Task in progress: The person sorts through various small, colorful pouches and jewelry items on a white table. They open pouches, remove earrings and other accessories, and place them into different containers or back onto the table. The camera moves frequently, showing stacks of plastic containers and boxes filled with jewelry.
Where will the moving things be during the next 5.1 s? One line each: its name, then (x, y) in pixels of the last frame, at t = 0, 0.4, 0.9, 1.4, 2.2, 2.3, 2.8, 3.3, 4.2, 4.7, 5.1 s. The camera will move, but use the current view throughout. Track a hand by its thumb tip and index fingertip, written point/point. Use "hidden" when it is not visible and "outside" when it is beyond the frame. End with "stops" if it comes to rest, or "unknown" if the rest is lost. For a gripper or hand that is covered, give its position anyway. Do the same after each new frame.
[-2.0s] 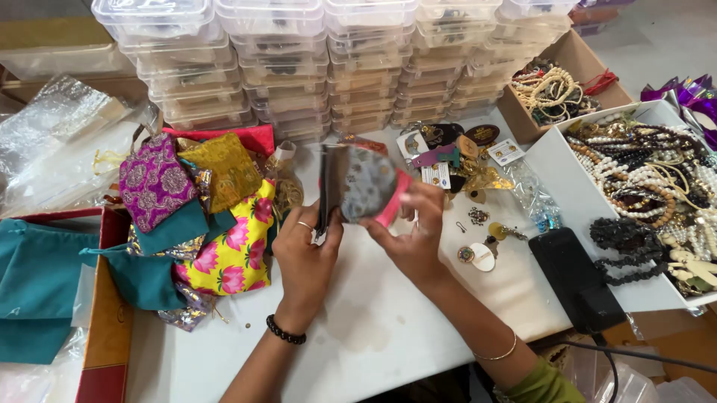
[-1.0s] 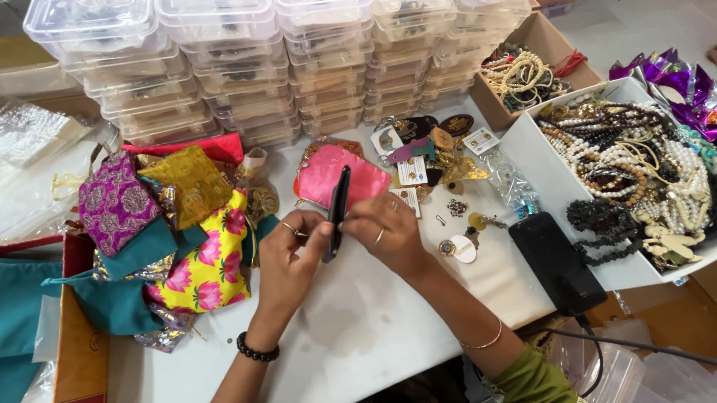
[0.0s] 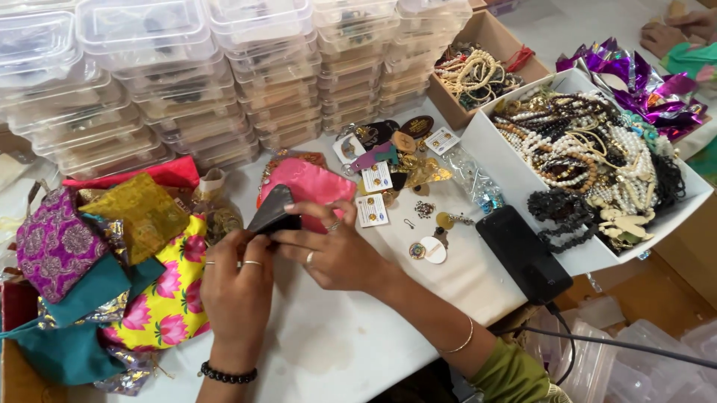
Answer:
grey zip pouch with gold flowers: (274, 213) (281, 217) (276, 236) (259, 232) (263, 223) (264, 223) (264, 230) (252, 237) (255, 226) (246, 236) (253, 244)
purple tag keychain: (371, 157) (371, 157) (366, 162) (361, 167) (318, 246) (320, 245) (321, 253) hidden hidden hidden hidden
white earring card: (376, 177) (374, 178) (360, 169) (346, 160) (335, 193) stops
left hand: (261, 244)/(260, 238) (275, 255)/(278, 235) (303, 272)/(305, 264) (281, 261)/(281, 241) (285, 254)/(276, 229) (282, 252)/(272, 229) (266, 246)/(253, 227) (291, 249)/(283, 230) (279, 251)/(270, 236) (272, 249)/(267, 238) (283, 272)/(286, 261)
right hand: (306, 255)/(283, 252) (373, 193)/(379, 169) (372, 178)/(367, 147) (368, 165)/(368, 153) (327, 243)/(319, 242) (329, 243)/(322, 242) (327, 252)/(321, 250) (303, 252)/(289, 233) (289, 246)/(292, 239) (296, 254)/(289, 246) (376, 224)/(372, 195)

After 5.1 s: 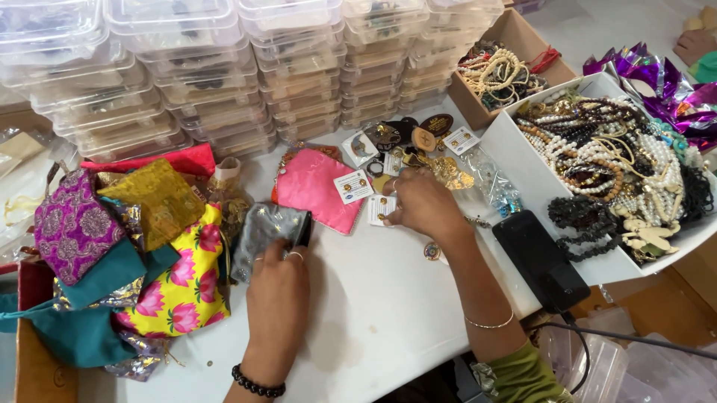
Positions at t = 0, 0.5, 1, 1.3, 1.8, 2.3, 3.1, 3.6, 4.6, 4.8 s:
grey zip pouch with gold flowers: (269, 235) (297, 229) (286, 222) (283, 224) (293, 227) (309, 238) (318, 240) (293, 236) (320, 241) (320, 259)
white earring card: (353, 186) (353, 186) (344, 198) (325, 226) (327, 224) hidden hidden hidden hidden hidden
white earring card: (382, 209) (381, 236) (359, 205) (348, 224) (333, 229) hidden hidden hidden hidden hidden
teal cross keychain: (404, 183) (404, 183) (404, 183) (404, 183) (404, 183) (392, 191) (373, 205) hidden hidden hidden
metal keychain with charms: hidden hidden hidden hidden hidden hidden hidden hidden (361, 202) (330, 225)
left hand: (297, 265)/(301, 254) (285, 245)/(275, 226) (303, 251)/(300, 233) (306, 252)/(300, 230) (317, 246)/(308, 234) (270, 233)/(259, 223) (309, 245)/(303, 235) (270, 233)/(265, 225) (304, 250)/(308, 239) (311, 252)/(314, 244)
right hand: (391, 222)/(389, 193) (383, 244)/(373, 210) (355, 193)/(363, 183) (346, 202)/(346, 196) (324, 211)/(332, 212) (394, 174)/(408, 155) (382, 196)/(373, 187) (348, 199)/(344, 186) (374, 187)/(367, 176) (347, 213)/(340, 200)

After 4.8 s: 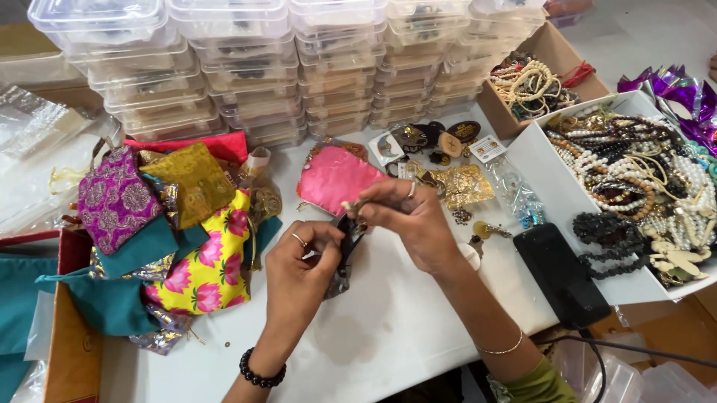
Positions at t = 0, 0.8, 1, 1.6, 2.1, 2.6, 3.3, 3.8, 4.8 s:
grey zip pouch with gold flowers: (341, 252) (331, 229) (340, 234) (348, 235) (194, 310) (178, 312) stops
pink satin pouch: (338, 180) (338, 180) (338, 180) (338, 180) (338, 191) (352, 182) (320, 233) (339, 257) (335, 284)
small gold trinket: hidden hidden hidden hidden hidden hidden hidden (432, 175) (336, 250)
left hand: (333, 244)/(337, 236) (335, 244)/(318, 211) (322, 236)/(321, 215) (320, 246)/(323, 231) (145, 275)/(132, 265) (318, 222)/(283, 181) (359, 268)/(318, 214) (355, 293)/(346, 245) (330, 268)/(333, 263)
right hand: (372, 208)/(366, 196) (342, 230)/(341, 218) (342, 230)/(344, 209) (370, 200)/(377, 205) (368, 190)/(360, 187) (376, 190)/(374, 181) (345, 223)/(336, 214) (426, 180)/(435, 165) (352, 257)/(353, 248)

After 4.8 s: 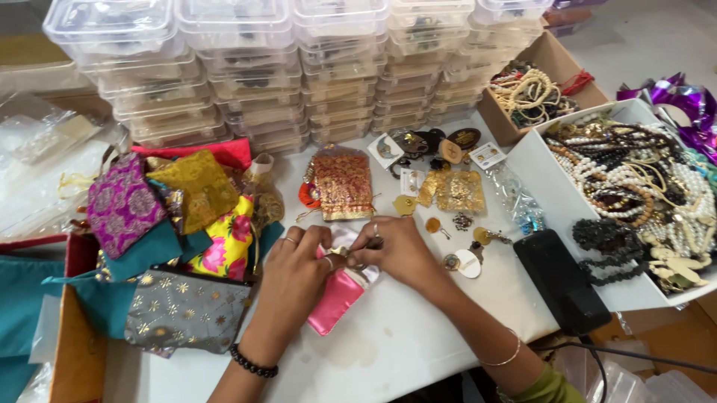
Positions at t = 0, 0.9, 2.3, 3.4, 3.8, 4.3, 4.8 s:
pink satin pouch: (338, 287) (342, 276) (177, 295) (196, 324) stops
red and gold organza pouch: (343, 184) (343, 184) (331, 219) (367, 274) (358, 276) (341, 265) (354, 269)
round gold keychain: (434, 225) (434, 225) (434, 225) (357, 237) (357, 239) hidden hidden
left hand: (333, 270)/(336, 266) (334, 265)/(341, 251) (238, 258)/(211, 224) (342, 253)/(340, 248) (346, 255)/(339, 254) (340, 237)/(338, 238) (349, 243)/(351, 226)
right hand: (354, 260)/(356, 251) (366, 231)/(359, 217) (341, 240)/(339, 231) (365, 244)/(367, 233) (371, 268)/(367, 260) (355, 254)/(355, 242) (365, 253)/(367, 239)

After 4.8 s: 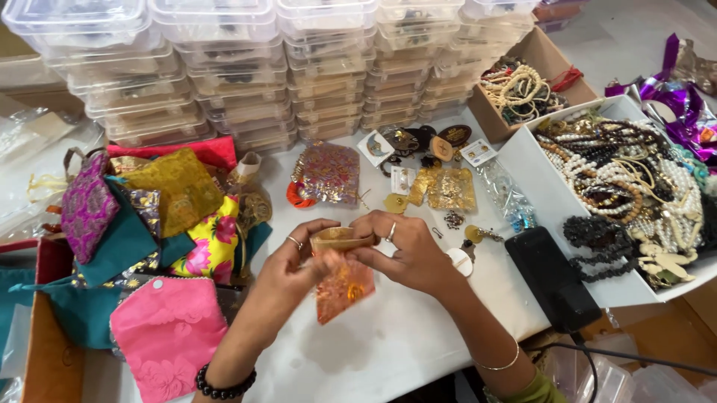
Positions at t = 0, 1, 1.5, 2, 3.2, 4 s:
red and gold organza pouch: (342, 274) (128, 222) (139, 236) stops
lavender and gold organza pouch: (328, 172) (326, 174) (337, 211) (302, 216) (300, 226) (300, 214)
flat gold tag: (395, 203) (395, 203) (395, 203) hidden (326, 256) hidden
left hand: (336, 247)/(339, 229) (144, 215)/(58, 211) (321, 240)/(316, 228) (306, 244)/(304, 231) (311, 250)/(309, 238) (322, 272)/(309, 242)
right hand: (352, 257)/(355, 243) (350, 219)/(344, 206) (339, 253)/(343, 225) (363, 211)/(358, 209) (337, 258)/(335, 248) (352, 249)/(327, 243)

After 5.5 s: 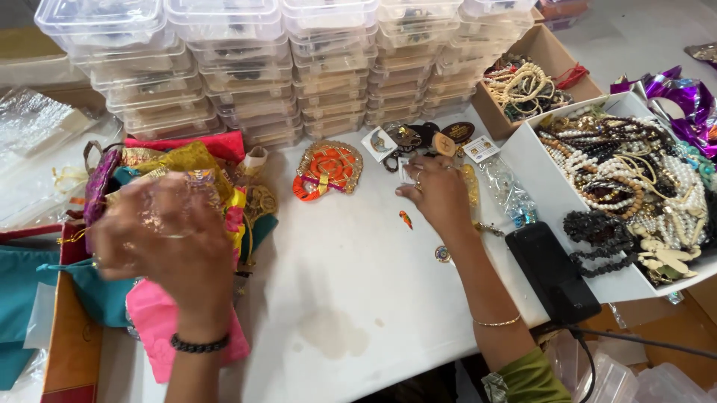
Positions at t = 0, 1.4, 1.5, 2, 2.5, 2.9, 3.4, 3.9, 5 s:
lavender and gold organza pouch: (162, 207) (166, 223) stops
orange embroidered pouch with ring handle: (329, 169) (357, 201) (349, 226) (332, 227) (330, 254) (326, 230) (332, 235) (334, 221) (341, 231)
small orange charm: (406, 219) (406, 219) (406, 219) (406, 219) (406, 219) (406, 219) (388, 213) hidden hidden
left hand: (196, 208)/(180, 188) (346, 238)/(323, 194) (365, 253)/(340, 194) (347, 251)/(335, 192) (303, 228)/(367, 219) (337, 252)/(331, 196) (341, 255)/(339, 203) (355, 252)/(334, 197) (357, 250)/(336, 196)
right hand: (399, 186)/(405, 169) (379, 201)/(372, 189) (368, 217)/(359, 204) (399, 199)/(388, 167) (477, 173)/(435, 123) (397, 188)/(397, 179) (388, 213)/(385, 201) (416, 174)/(418, 181) (436, 238)/(440, 237)

